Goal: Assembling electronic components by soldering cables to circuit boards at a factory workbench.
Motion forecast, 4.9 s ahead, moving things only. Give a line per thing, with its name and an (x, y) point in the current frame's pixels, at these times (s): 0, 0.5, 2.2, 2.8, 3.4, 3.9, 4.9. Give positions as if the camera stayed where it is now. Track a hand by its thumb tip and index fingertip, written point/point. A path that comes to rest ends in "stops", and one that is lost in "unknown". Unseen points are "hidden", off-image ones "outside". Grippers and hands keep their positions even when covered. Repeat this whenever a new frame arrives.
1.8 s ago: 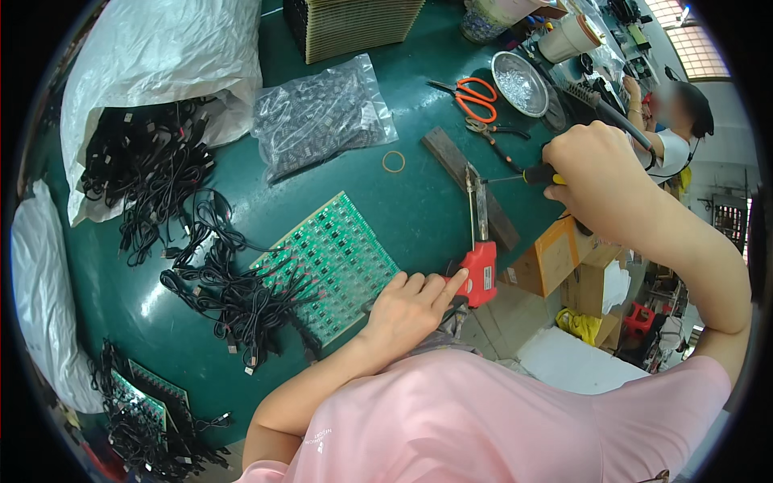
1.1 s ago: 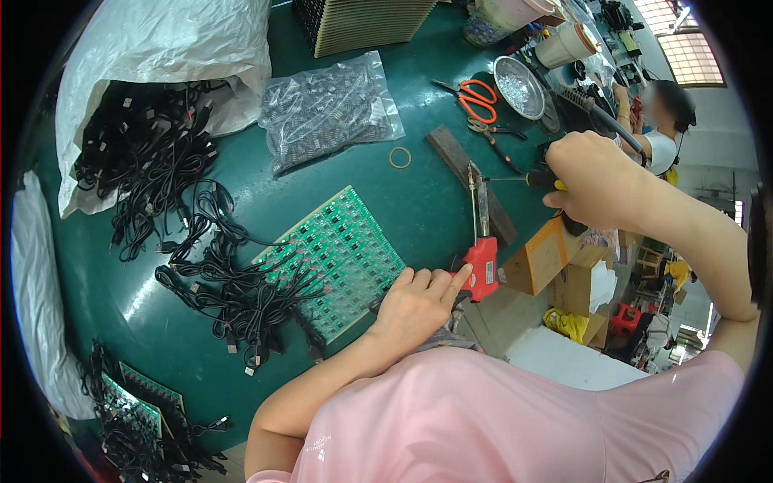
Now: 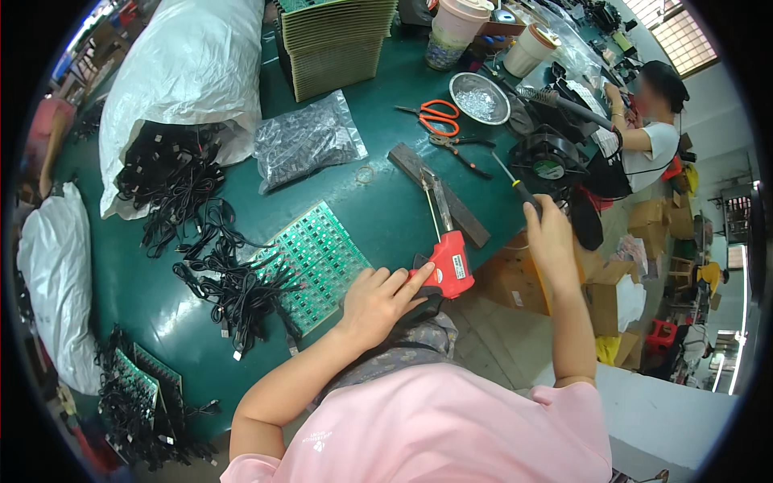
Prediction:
red soldering gun: (451, 262) (449, 240) (255, 226) (265, 240) (275, 248) (281, 250) (298, 263)
yellow and black screwdriver: (522, 190) (490, 193) stops
black-handled pliers: (457, 149) (457, 149) (462, 146) (389, 205) (371, 200) stops
left hand: (418, 301)/(429, 265) (424, 292)/(426, 251) (273, 285)/(294, 239) (294, 296)/(303, 265) (305, 305)/(303, 260) (315, 307)/(317, 283) (339, 318)/(323, 276)
right hand: (530, 205)/(537, 201) (508, 243)/(504, 240) (482, 167)/(486, 134) (397, 244)/(372, 216) (380, 240)/(347, 212) (379, 235)/(356, 218) (383, 235)/(360, 219)

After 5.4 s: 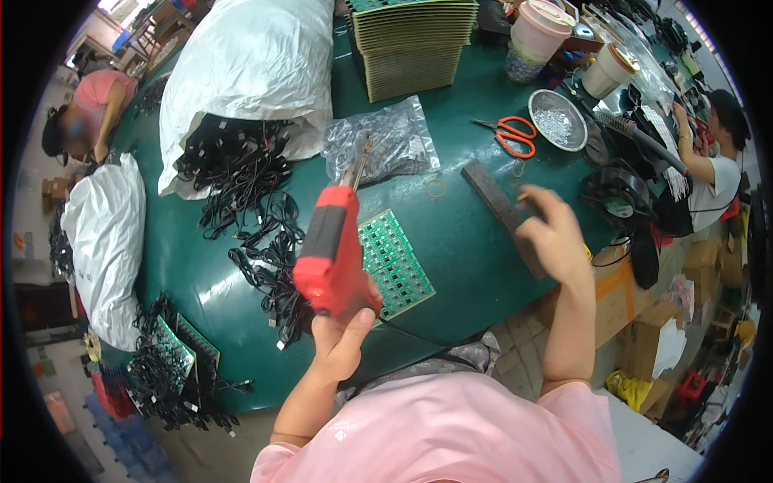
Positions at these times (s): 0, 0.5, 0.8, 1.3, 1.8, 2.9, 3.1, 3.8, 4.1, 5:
red soldering gun: (332, 251) (489, 247) (538, 285) (504, 248) (462, 240) (460, 252) (461, 250) (589, 279) (608, 285) (514, 271)
black-handled pliers: (509, 198) (555, 188) stops
clear bag of small dark components: (384, 141) (384, 141) (384, 141) (384, 141) (384, 141) (384, 141) (384, 141) (401, 145) (496, 110) (499, 74)
green circuit board panel: (386, 266) (386, 266) (386, 266) (386, 266) (384, 269) (377, 272) stops
left hand: (374, 313)/(368, 280) (470, 319)/(435, 266) (495, 345)/(486, 301) (351, 299)/(351, 285) (356, 305)/(360, 286) (364, 296)/(364, 294) (364, 306)/(361, 293) (407, 149)/(381, 113) (500, 96)/(476, 87) (351, 299)/(345, 288)
right hand: (524, 227)/(519, 196) (479, 351)/(475, 303) (486, 316)/(487, 273) (471, 298)/(466, 253) (430, 287)/(428, 245) (427, 303)/(430, 249) (428, 300)/(433, 248) (544, 298)/(561, 256) (561, 303)/(580, 262) (485, 303)/(479, 269)

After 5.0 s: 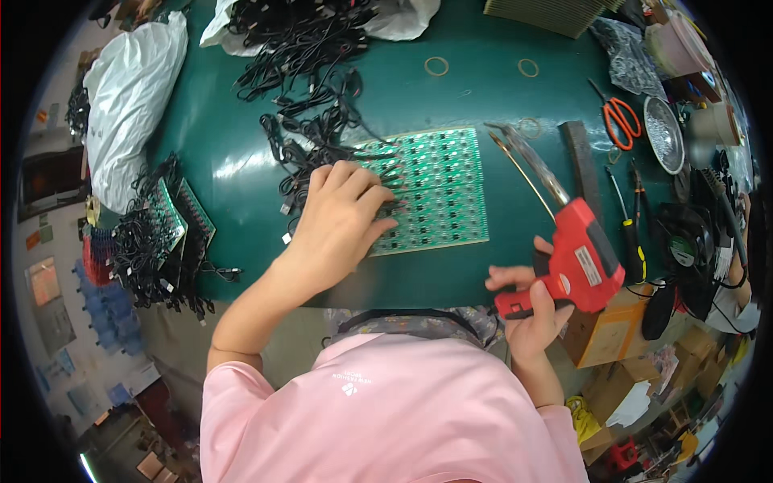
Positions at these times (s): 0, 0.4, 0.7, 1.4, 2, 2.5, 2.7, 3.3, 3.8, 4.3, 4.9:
red soldering gun: (581, 257) (547, 224) (549, 223) (545, 230) (563, 301) (539, 298) (535, 297) (533, 298) (546, 306) (592, 265) (571, 249)
left hand: (391, 213)/(389, 198) (394, 216)/(397, 207) (400, 216)/(407, 208) (401, 215)/(404, 211) (402, 216)/(405, 211) (402, 216)/(405, 210) (401, 215)/(404, 209) (399, 220)/(404, 210) (399, 219)/(404, 209) (403, 216)/(405, 208) (369, 88)/(366, 91)
right hand: (541, 278)/(542, 237) (498, 253)/(509, 210) (503, 254)/(515, 211) (498, 258)/(511, 214) (527, 329)/(530, 289) (510, 330)/(510, 298) (505, 330)/(507, 300) (501, 331)/(506, 309) (507, 337)/(517, 297) (534, 303)/(557, 261) (529, 286)/(530, 265)

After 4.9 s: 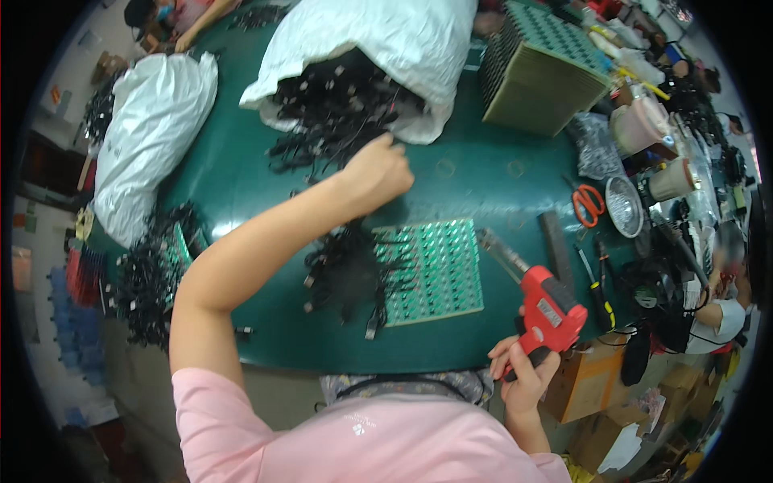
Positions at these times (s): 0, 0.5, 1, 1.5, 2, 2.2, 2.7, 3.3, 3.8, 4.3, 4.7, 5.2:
red soldering gun: (548, 310) (550, 308) (559, 305) (499, 296) (494, 295) (497, 292) (536, 310) (531, 350) (527, 345) (537, 347) (541, 334) (525, 296)
coiled black USB cable: hidden (356, 137) (290, 136) (374, 307) (369, 304) (411, 333) (412, 344) (413, 351) (414, 351) (415, 353) (414, 349) (411, 348)
left hand: (386, 181)/(382, 183) (369, 182)/(372, 180) (242, 123)/(247, 116) (424, 328)/(426, 323) (427, 338)/(428, 329) (429, 337)/(431, 329) (413, 304)/(411, 296) (413, 297)/(411, 291) (414, 297)/(412, 291) (415, 297)/(414, 292) (413, 297)/(410, 290) (413, 310)/(420, 295)
right hand: (517, 342)/(516, 327) (519, 337)/(515, 336) (521, 335)/(524, 310) (440, 330)/(453, 311) (443, 334)/(453, 324) (443, 332)/(454, 321) (499, 340)/(503, 316) (513, 379)/(516, 359) (506, 376)/(508, 359) (514, 377)/(519, 358) (516, 365)/(512, 339) (499, 321)/(499, 292)

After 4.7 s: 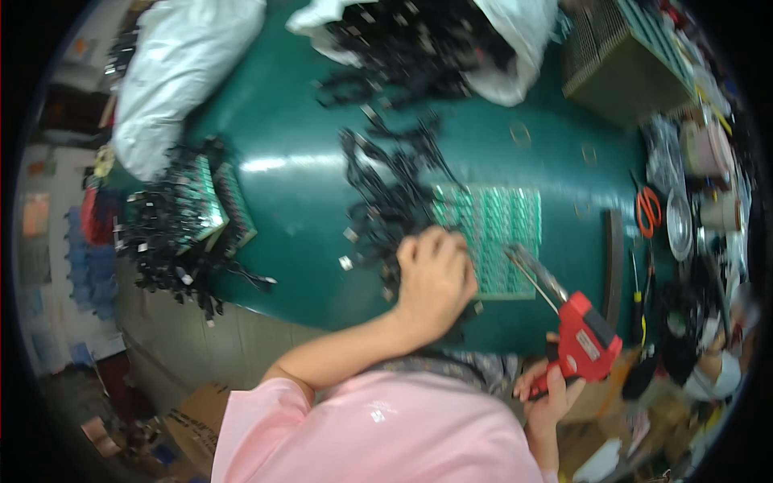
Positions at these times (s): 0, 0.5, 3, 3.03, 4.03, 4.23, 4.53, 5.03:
red soldering gun: (585, 338) (581, 296) (564, 365) (566, 363) (573, 362) (586, 356) (589, 349) (598, 349)
coiled black USB cable: hidden hidden (405, 136) (405, 136) (405, 136) (405, 136) (405, 136) (387, 97)
left hand: (464, 271)/(464, 263) (463, 285)/(473, 270) (464, 276)/(464, 272) (464, 276)/(465, 272) (464, 275)/(465, 270) (464, 274)/(464, 270) (469, 267)/(471, 260) (390, 57)/(395, 53)
right hand: (556, 366)/(553, 336) (552, 317)/(553, 284) (534, 390)/(544, 363) (535, 389)/(544, 363) (542, 386)/(548, 360) (552, 381)/(555, 351) (559, 373)/(564, 341) (559, 371)/(571, 339)

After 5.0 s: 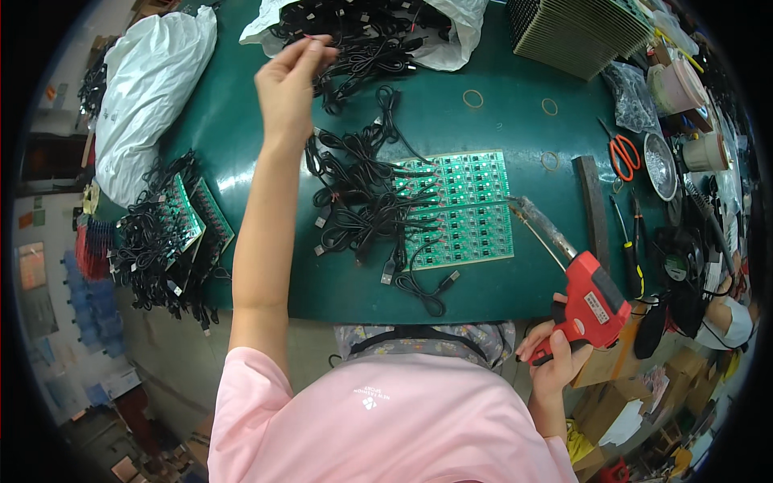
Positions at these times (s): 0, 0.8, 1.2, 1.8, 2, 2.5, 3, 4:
red soldering gun: (593, 302) (536, 241) (525, 250) (516, 260) (546, 264) (558, 321) (554, 318) (567, 320)
coiled black USB cable: (333, 85) (375, 263) (370, 268) (378, 262) (361, 258) stops
left hand: (329, 47)/(336, 44) (446, 285)/(455, 277) (449, 287)/(453, 277) (448, 290)/(449, 284) (441, 264)/(443, 255) (439, 249)/(435, 243) (439, 248)/(437, 244) (435, 256)/(443, 245)
right hand: (554, 330)/(563, 296) (470, 278)/(479, 261) (466, 284)/(476, 275) (463, 290)/(470, 286) (495, 293)/(507, 273) (532, 349)/(532, 325) (528, 346)/(528, 328) (540, 349)/(540, 321)

